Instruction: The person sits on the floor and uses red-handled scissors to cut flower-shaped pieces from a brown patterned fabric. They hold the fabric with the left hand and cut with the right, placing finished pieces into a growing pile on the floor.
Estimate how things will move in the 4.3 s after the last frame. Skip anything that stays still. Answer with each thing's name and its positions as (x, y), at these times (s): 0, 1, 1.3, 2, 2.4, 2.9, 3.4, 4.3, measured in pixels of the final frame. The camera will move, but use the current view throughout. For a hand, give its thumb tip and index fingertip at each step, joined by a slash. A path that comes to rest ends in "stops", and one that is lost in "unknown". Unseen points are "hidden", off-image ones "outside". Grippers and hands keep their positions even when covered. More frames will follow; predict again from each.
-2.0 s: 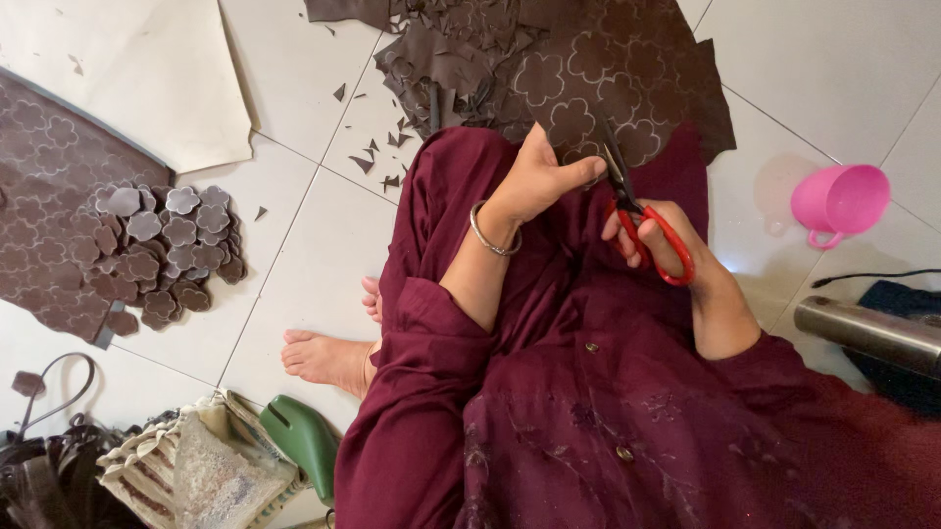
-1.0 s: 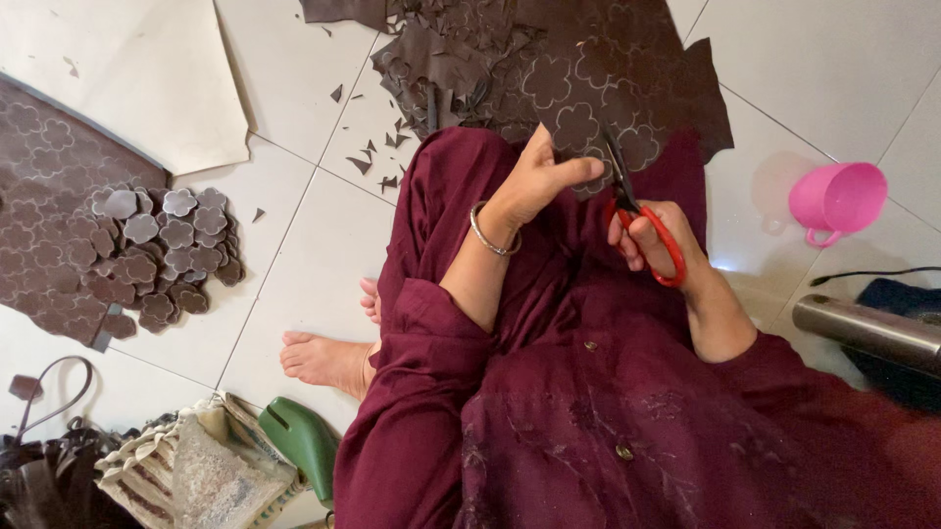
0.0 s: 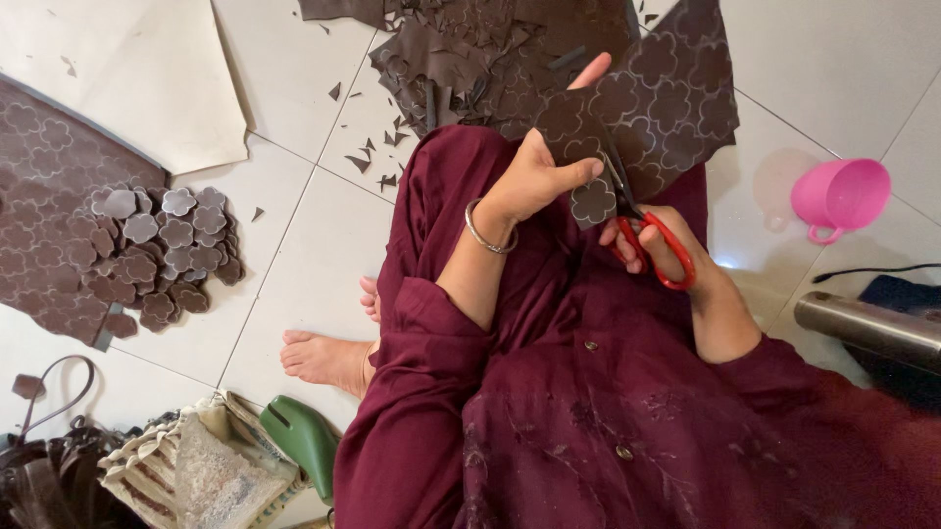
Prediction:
brown flower-patterned fabric sheet: (654, 110) (669, 115) (674, 112) (633, 108) (640, 114) stops
left hand: (605, 170)/(599, 60) (600, 183)/(573, 57) (605, 182)/(581, 58) (587, 130)/(601, 152) (592, 135)/(607, 151) (587, 133)/(607, 143) (591, 135)/(608, 149) (592, 137)/(609, 151)
right hand: (653, 230)/(616, 243) (657, 224)/(620, 249) (643, 218)/(611, 242) (658, 215)/(616, 244) (661, 220)/(605, 245) (647, 214)/(599, 240) (643, 211)/(594, 238) (659, 207)/(605, 242)

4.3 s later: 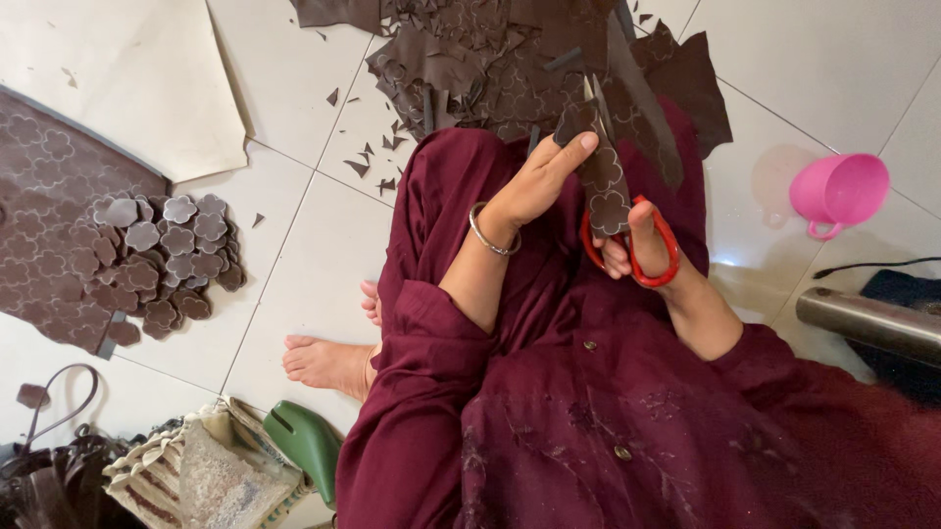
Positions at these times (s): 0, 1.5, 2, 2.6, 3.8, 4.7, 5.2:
red-handled scissors: (629, 217) (695, 126) (641, 154) (667, 188) (653, 237) (651, 252) (648, 255)
brown flower-patterned fabric sheet: (635, 109) (571, 103) stops
brown fabric flower piece: hidden (588, 130) (589, 118) (594, 127) (597, 192) (595, 207) (594, 210)
rough-cut brown fabric flower piece: hidden hidden hidden hidden (647, 164) (646, 180) (635, 185)
left hand: (588, 137)/(606, 151) (596, 148)/(599, 143) (573, 117)/(579, 98) (587, 139)/(585, 88) (613, 185)/(601, 94) (611, 197)/(608, 106) (608, 202)/(601, 105)
right hand: (656, 206)/(604, 242) (648, 157)/(653, 159) (617, 184)/(615, 186) (650, 227)/(638, 205) (660, 277)/(642, 266) (661, 275)/(653, 292) (655, 271)/(656, 302)

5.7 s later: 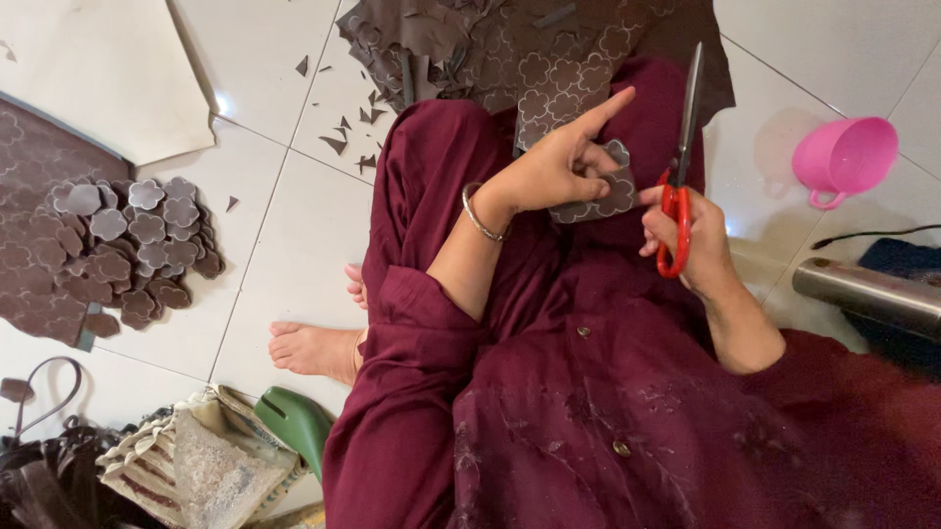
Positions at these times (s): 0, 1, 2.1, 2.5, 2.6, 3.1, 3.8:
red-handled scissors: (679, 172) (635, 186) (630, 166) (637, 163) (640, 163) (651, 168) (633, 166)
brown fabric flower piece: (600, 194) (586, 101) stops
left hand: (606, 192)/(626, 87) (591, 110)/(582, 108) (599, 115)/(590, 109) stops
right hand: (646, 212)/(643, 204) (635, 233)/(605, 202) (646, 220)/(610, 196) (656, 217)/(620, 199) (661, 216)/(625, 199) (671, 211)/(641, 205) (665, 207)/(620, 208)

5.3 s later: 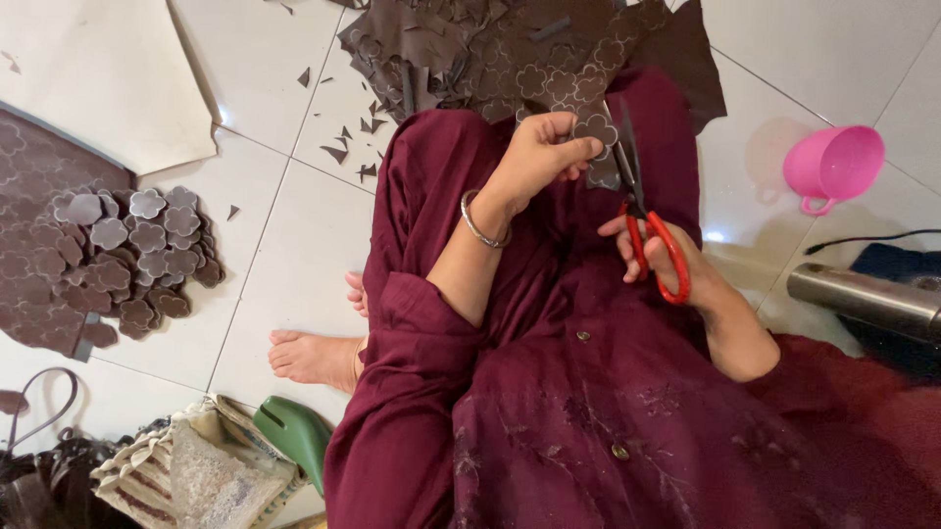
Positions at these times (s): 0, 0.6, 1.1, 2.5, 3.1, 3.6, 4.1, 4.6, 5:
red-handled scissors: (637, 203) (634, 197) (642, 198) (663, 142) (628, 171) (625, 172) (620, 171) (625, 167) (639, 172)
brown fabric flower piece: (595, 135) (598, 133) (598, 133) (602, 153) (588, 117) (589, 119) (586, 118) (584, 116) (593, 114)
left hand: (596, 143)/(597, 145) (601, 146)/(598, 147) (596, 144)/(598, 142) (610, 162)/(602, 153) (596, 124)/(590, 119) (598, 127)/(592, 123) (596, 124)/(588, 123) (592, 121)/(585, 118) (595, 133)/(592, 123)
right hand: (658, 240)/(606, 231) (664, 235)/(611, 229) (678, 237)/(628, 239) (624, 184)/(625, 176) (621, 220)/(604, 182) (642, 221)/(600, 198) (643, 218)/(601, 209) (637, 210)/(607, 203) (639, 221)/(613, 189)

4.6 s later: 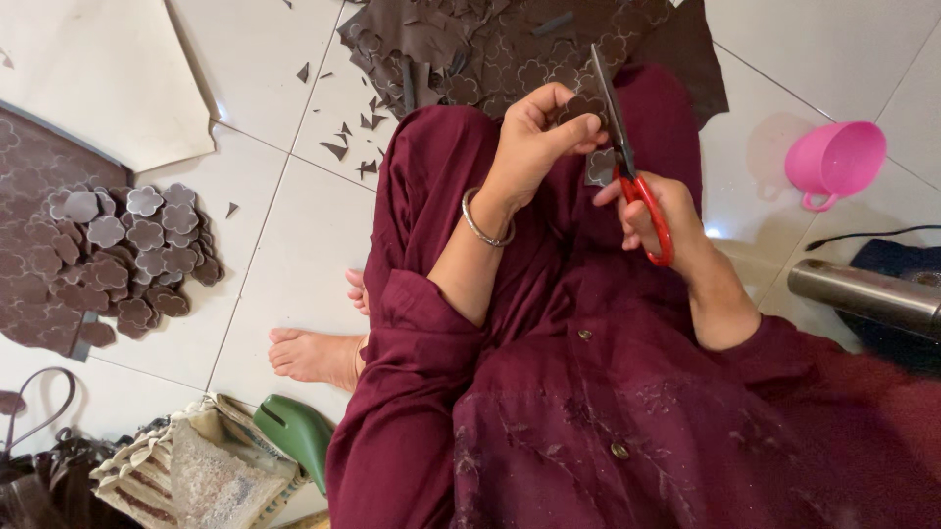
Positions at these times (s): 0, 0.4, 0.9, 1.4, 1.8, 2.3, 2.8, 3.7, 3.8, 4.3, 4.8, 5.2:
red-handled scissors: (625, 165) (639, 170) (632, 171) (624, 168) (625, 170) (644, 167) (638, 170) (630, 173) (633, 175) (652, 145) (648, 98) (635, 135)
left hand: (592, 118)/(584, 115) (595, 130)/(592, 120) (598, 123)/(589, 127) (598, 121)/(589, 126) (597, 120)/(588, 125) (585, 127)/(577, 115) (594, 130)/(587, 124) (595, 126)/(584, 126) (595, 125)/(583, 127) (583, 114)/(586, 121) (593, 124)/(594, 125) (578, 105)/(573, 100)
right hand: (637, 207)/(606, 200) (639, 219)/(612, 186) (639, 221)/(604, 192) (648, 216)/(603, 205) (647, 213)/(612, 214) (638, 217)/(618, 186) (636, 222)/(614, 190) (647, 218)/(608, 208) (647, 216)/(611, 210) (638, 184)/(622, 178) (615, 134)/(618, 131) (625, 167)/(607, 156)

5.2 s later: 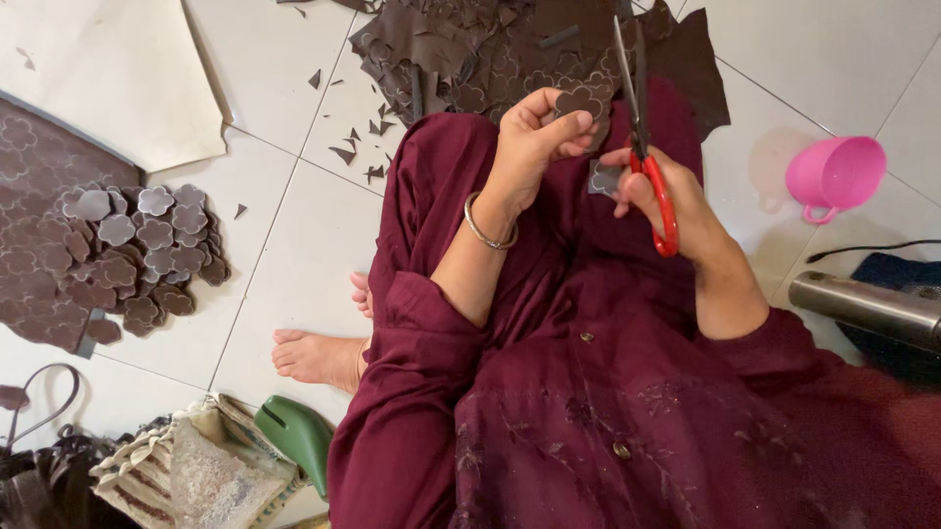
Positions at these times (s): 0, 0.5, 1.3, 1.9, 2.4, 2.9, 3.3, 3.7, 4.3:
red-handled scissors: (638, 144) (644, 152) (628, 162) (626, 163) (624, 163) (624, 162) (665, 140) (693, 138) (679, 145)
brown fabric flower piece: (579, 107) (578, 100) (586, 104) (584, 103) (584, 103) (583, 102) (386, 66) (82, 178) (84, 178)
left hand: (582, 114)/(577, 109) (570, 102)/(574, 100) (584, 109)/(586, 110) (582, 107)/(585, 107) (584, 108)/(585, 107) (581, 108)/(584, 106) (386, 85)/(378, 75) (213, 135)/(161, 122) (602, 177)/(587, 152)
right hand: (628, 174)/(611, 164) (632, 183)/(615, 174) (629, 185)/(607, 197) (632, 191)/(598, 190) (625, 188)/(600, 189) (628, 177)/(605, 200) (663, 166)/(634, 175) (691, 158)/(659, 172) (673, 171)/(644, 175)

